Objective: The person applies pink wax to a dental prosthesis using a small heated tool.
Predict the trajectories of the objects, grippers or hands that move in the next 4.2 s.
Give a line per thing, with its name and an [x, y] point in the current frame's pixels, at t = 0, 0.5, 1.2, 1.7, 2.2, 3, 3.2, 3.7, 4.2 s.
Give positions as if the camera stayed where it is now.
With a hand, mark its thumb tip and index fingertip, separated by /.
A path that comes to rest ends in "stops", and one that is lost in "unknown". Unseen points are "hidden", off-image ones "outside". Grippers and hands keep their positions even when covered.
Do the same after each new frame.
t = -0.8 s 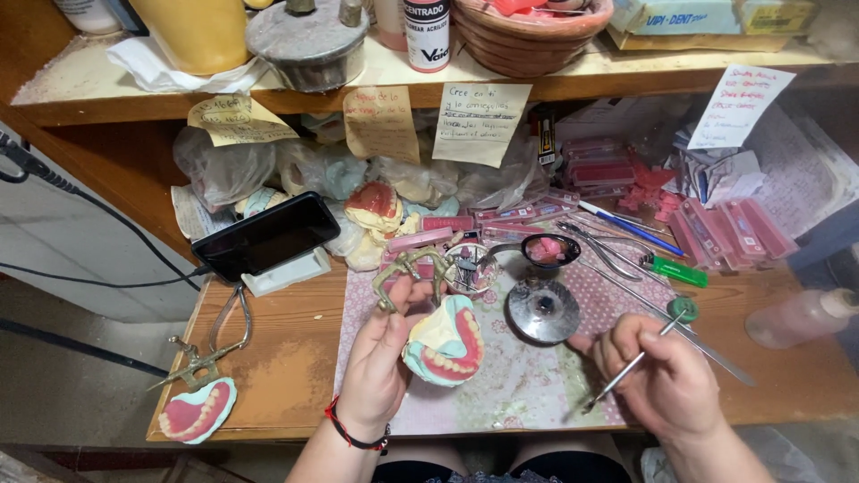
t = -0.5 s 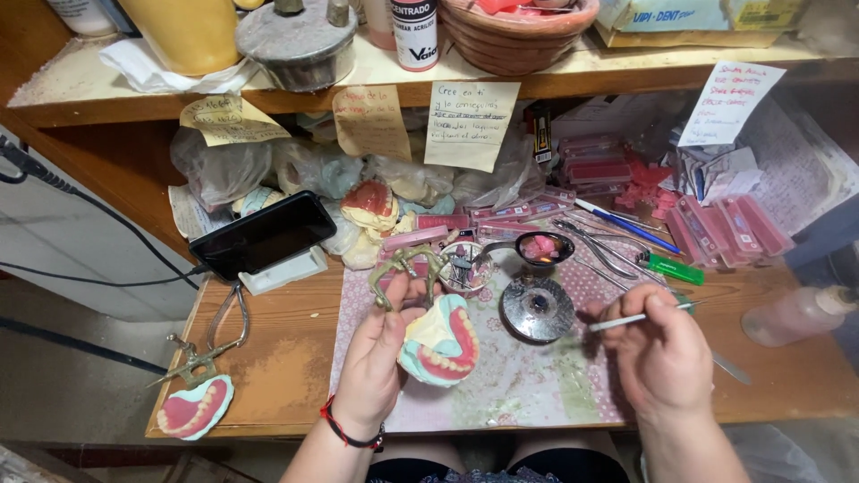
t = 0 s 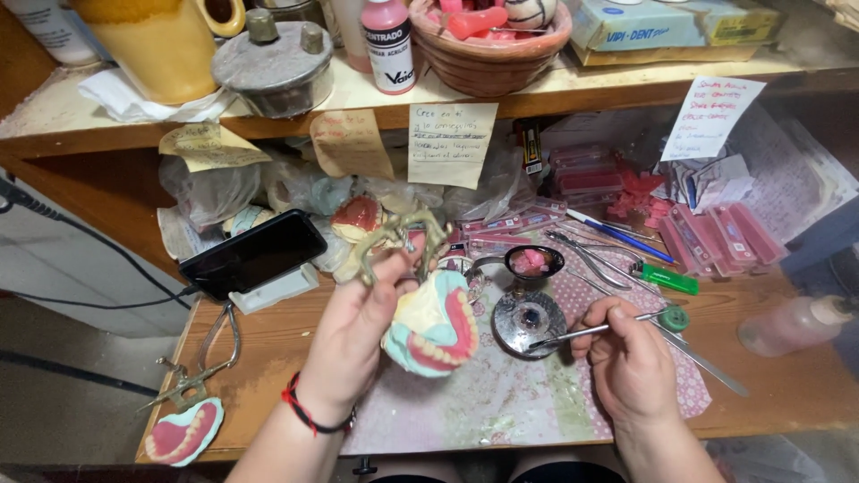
denture cast on brass articulator: [427, 309] [442, 294] [464, 313] [460, 331] [445, 364] [437, 379] [438, 371] [451, 353] [454, 357]
thin metal wax spatula: [604, 327] [613, 321] [638, 309] [627, 284] [569, 355] [534, 381] [571, 359] [625, 280] [593, 321]
left hand: [390, 288]/[430, 245] [417, 261]/[441, 272] [437, 337]/[469, 293] [456, 369]/[472, 294] [476, 347]/[437, 329] [482, 351]/[471, 319] [479, 348]/[473, 310] [478, 317]/[452, 321] [477, 329]/[456, 316]
right hand: [613, 310]/[591, 320] [622, 309]/[601, 314] [643, 299]/[619, 299] [633, 275]/[617, 274] [569, 354]/[549, 349] [519, 382]/[508, 378] [561, 361]/[543, 359] [632, 269]/[616, 271] [594, 313]/[572, 316]

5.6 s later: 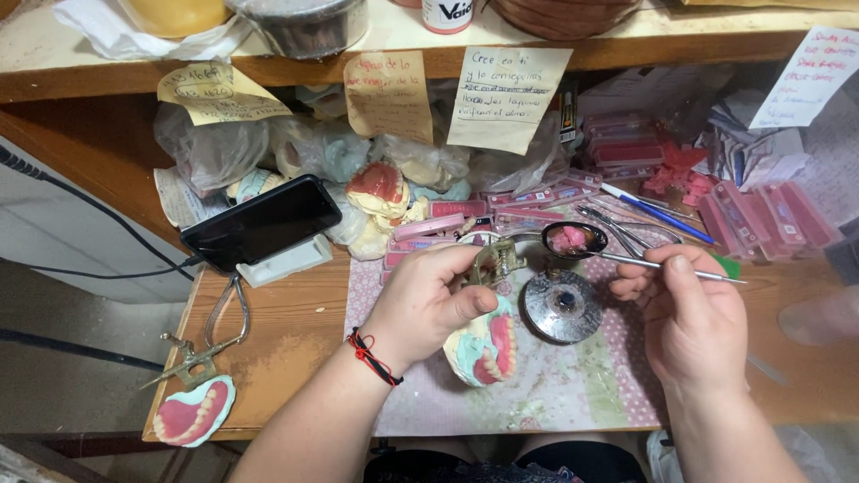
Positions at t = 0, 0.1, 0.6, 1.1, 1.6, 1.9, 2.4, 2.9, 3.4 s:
denture cast on brass articulator: [483, 330] [483, 331] [483, 334] [484, 324] [480, 315] [482, 312] [483, 310] [480, 299] [483, 303]
thin metal wax spatula: [664, 267] [660, 282] [581, 385] [669, 266] [657, 293] [589, 366] [597, 407] [656, 263] [614, 333]
left hand: [488, 299]/[450, 293] [488, 302]/[458, 293] [484, 314]/[453, 293] [479, 329]/[497, 261] [493, 302]/[488, 267] [508, 320]/[497, 263] [502, 322]/[493, 262] [488, 326]/[489, 236] [494, 342]/[500, 246]
right hand: [673, 256]/[654, 255] [671, 268]/[644, 269] [570, 391]/[554, 373] [677, 257]/[660, 253] [666, 286]/[642, 282] [585, 370]/[568, 356] [575, 408]/[566, 386] [661, 253]/[646, 253] [622, 328]/[599, 328]

